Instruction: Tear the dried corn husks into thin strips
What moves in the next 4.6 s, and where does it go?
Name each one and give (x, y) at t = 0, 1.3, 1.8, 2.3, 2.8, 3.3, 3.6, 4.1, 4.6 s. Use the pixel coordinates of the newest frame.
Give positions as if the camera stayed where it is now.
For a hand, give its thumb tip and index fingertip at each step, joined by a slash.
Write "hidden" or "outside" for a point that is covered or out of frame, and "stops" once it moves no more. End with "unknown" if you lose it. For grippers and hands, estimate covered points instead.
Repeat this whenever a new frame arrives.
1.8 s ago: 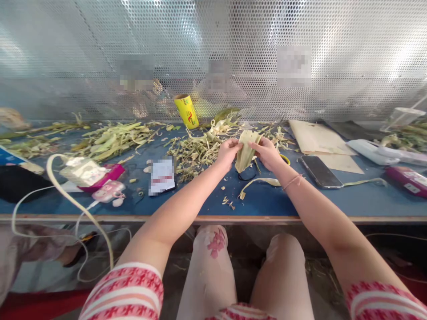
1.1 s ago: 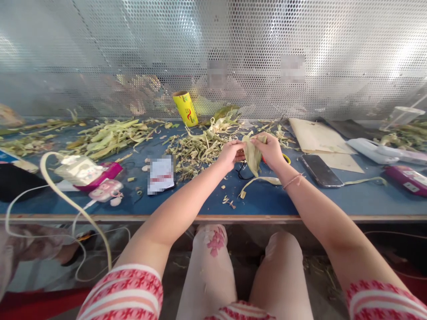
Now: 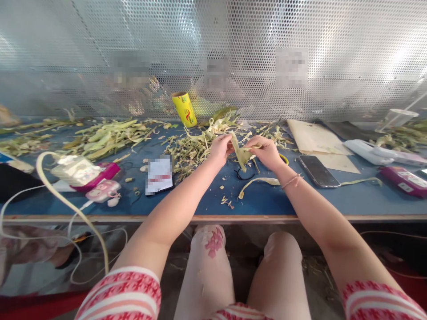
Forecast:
pale green dried corn husk: (242, 155) (257, 146) (261, 146) (259, 148) (264, 153) (263, 155) (256, 154) (242, 142) (240, 141)
left hand: (233, 134)/(234, 138) (233, 124)/(250, 133) (236, 130)/(249, 131) (226, 126)/(255, 130) (229, 130)/(242, 139) (236, 138)/(240, 152) (232, 135)/(239, 146) (245, 146)/(241, 148) (246, 148)/(242, 145)
right hand: (244, 148)/(246, 149) (262, 129)/(265, 132) (265, 129)/(269, 133) (263, 133)/(266, 134) (263, 139)/(267, 141) (260, 141)/(263, 142) (253, 140)/(260, 143) (243, 138)/(248, 136) (243, 143)/(247, 141)

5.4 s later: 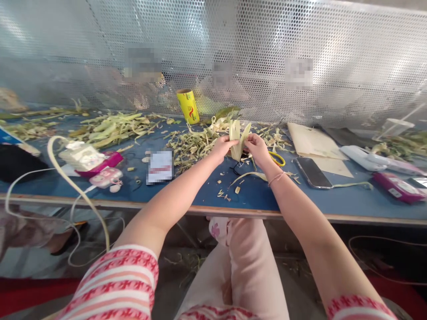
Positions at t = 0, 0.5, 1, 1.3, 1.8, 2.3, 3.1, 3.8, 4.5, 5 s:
pale green dried corn husk: (238, 141) (234, 139) (241, 140) (238, 143) (245, 148) (241, 144) (242, 141) (248, 140) (250, 139) (247, 137)
left hand: (240, 140)/(239, 141) (238, 138)/(237, 139) (241, 143)/(240, 142) (235, 141)/(233, 140) (244, 149)/(241, 149) (240, 144)/(238, 145) (239, 141)/(239, 143) (240, 145)/(240, 144) stops

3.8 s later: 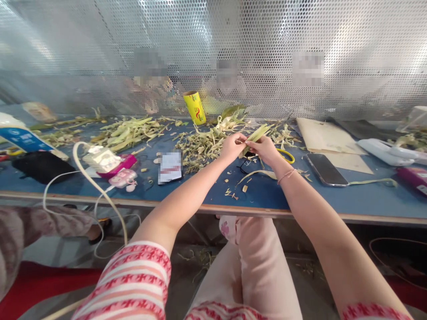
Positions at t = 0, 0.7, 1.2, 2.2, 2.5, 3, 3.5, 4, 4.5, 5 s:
pale green dried corn husk: (255, 138) (256, 136) (253, 135) (255, 130) (249, 129) (252, 130) (242, 128) (251, 129) (254, 130) (260, 132)
left hand: (246, 144)/(247, 142) (249, 140)/(247, 140) (249, 142)/(246, 141) (250, 142)/(245, 140) (247, 138)/(242, 138) (247, 142)/(242, 141) (241, 136)/(236, 135) (244, 133)/(242, 135) (247, 133)/(244, 136) (252, 139)/(247, 138)
right hand: (242, 143)/(247, 141) (249, 138)/(254, 137) (251, 141)/(252, 136) (249, 144)/(248, 146) (253, 143)/(251, 145) (249, 144)/(247, 145) (261, 142)/(259, 145) (244, 142)/(246, 142) (249, 140)/(252, 140) (250, 142)/(250, 141)

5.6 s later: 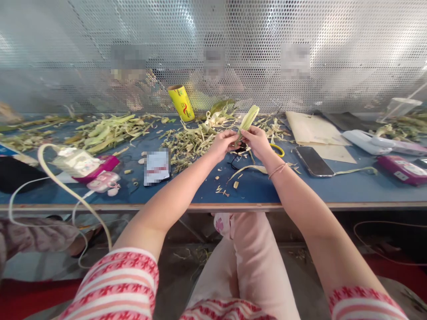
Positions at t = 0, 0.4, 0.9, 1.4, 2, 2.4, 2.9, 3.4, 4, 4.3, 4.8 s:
pale green dried corn husk: (247, 124) (250, 121) (250, 122) (253, 121) (252, 121) (248, 119) (250, 120) (250, 120) (235, 114) (237, 116) (238, 117)
left hand: (242, 135)/(239, 135) (247, 142)/(243, 140) (245, 138)/(240, 139) (241, 139)/(239, 142) (240, 143)/(240, 145) (242, 140)/(238, 145) (245, 136)/(245, 140) (246, 138)/(242, 140) (232, 131)/(232, 133) (234, 132)/(233, 135) (235, 133)/(234, 137)
right hand: (237, 129)/(242, 133) (239, 127)/(244, 132) (238, 127)/(246, 133) (243, 125)/(248, 130) (240, 127)/(246, 133) (238, 130)/(245, 135) (238, 129)/(244, 133) (237, 132)/(243, 133) (235, 152)/(236, 153) (238, 167)/(236, 169) (239, 165)/(240, 165)

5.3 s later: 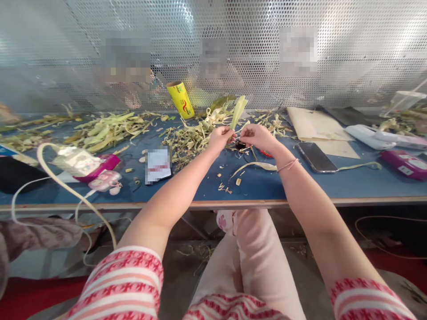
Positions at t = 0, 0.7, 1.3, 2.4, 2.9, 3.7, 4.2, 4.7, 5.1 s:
pale green dried corn husk: (238, 113) (237, 113) (240, 110) hidden hidden (241, 118) (251, 137) (252, 137) (254, 130)
thin black string: (238, 140) (244, 151) (240, 141) hidden hidden (236, 136) (239, 143) (240, 143) (239, 137)
right hand: (240, 139)/(241, 138) (247, 158)/(253, 160) (246, 143)/(244, 144) (203, 139)/(198, 140) (173, 155)/(164, 151) (248, 130)/(243, 131) (239, 136)/(230, 134) (242, 136)/(236, 138) (239, 134)/(240, 138)

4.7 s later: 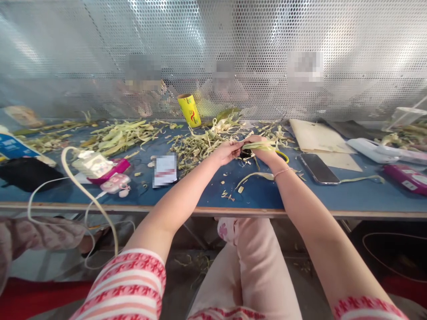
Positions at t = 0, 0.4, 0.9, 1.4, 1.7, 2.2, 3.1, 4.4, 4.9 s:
pale green dried corn husk: (256, 147) (258, 140) (253, 132) (251, 128) (248, 128) (254, 127) (251, 129) (254, 133) (255, 134)
thin black string: (244, 152) (243, 146) (240, 144) (242, 145) (241, 145) (244, 143) (239, 143) stops
left hand: (244, 143)/(241, 145) (241, 141)/(241, 138) (237, 140)/(238, 135) (242, 141)/(237, 141) (239, 140)/(235, 141) (242, 142)/(240, 138) (239, 140)/(235, 140) (240, 142)/(238, 141) (240, 143)/(239, 141)
right hand: (246, 146)/(241, 148) (243, 143)/(244, 148) (242, 144)/(239, 145) (243, 142)/(245, 144) (243, 142)/(242, 143) (243, 135)/(244, 135) (238, 141)/(239, 144) (240, 145)/(241, 144) (238, 146)/(242, 143)

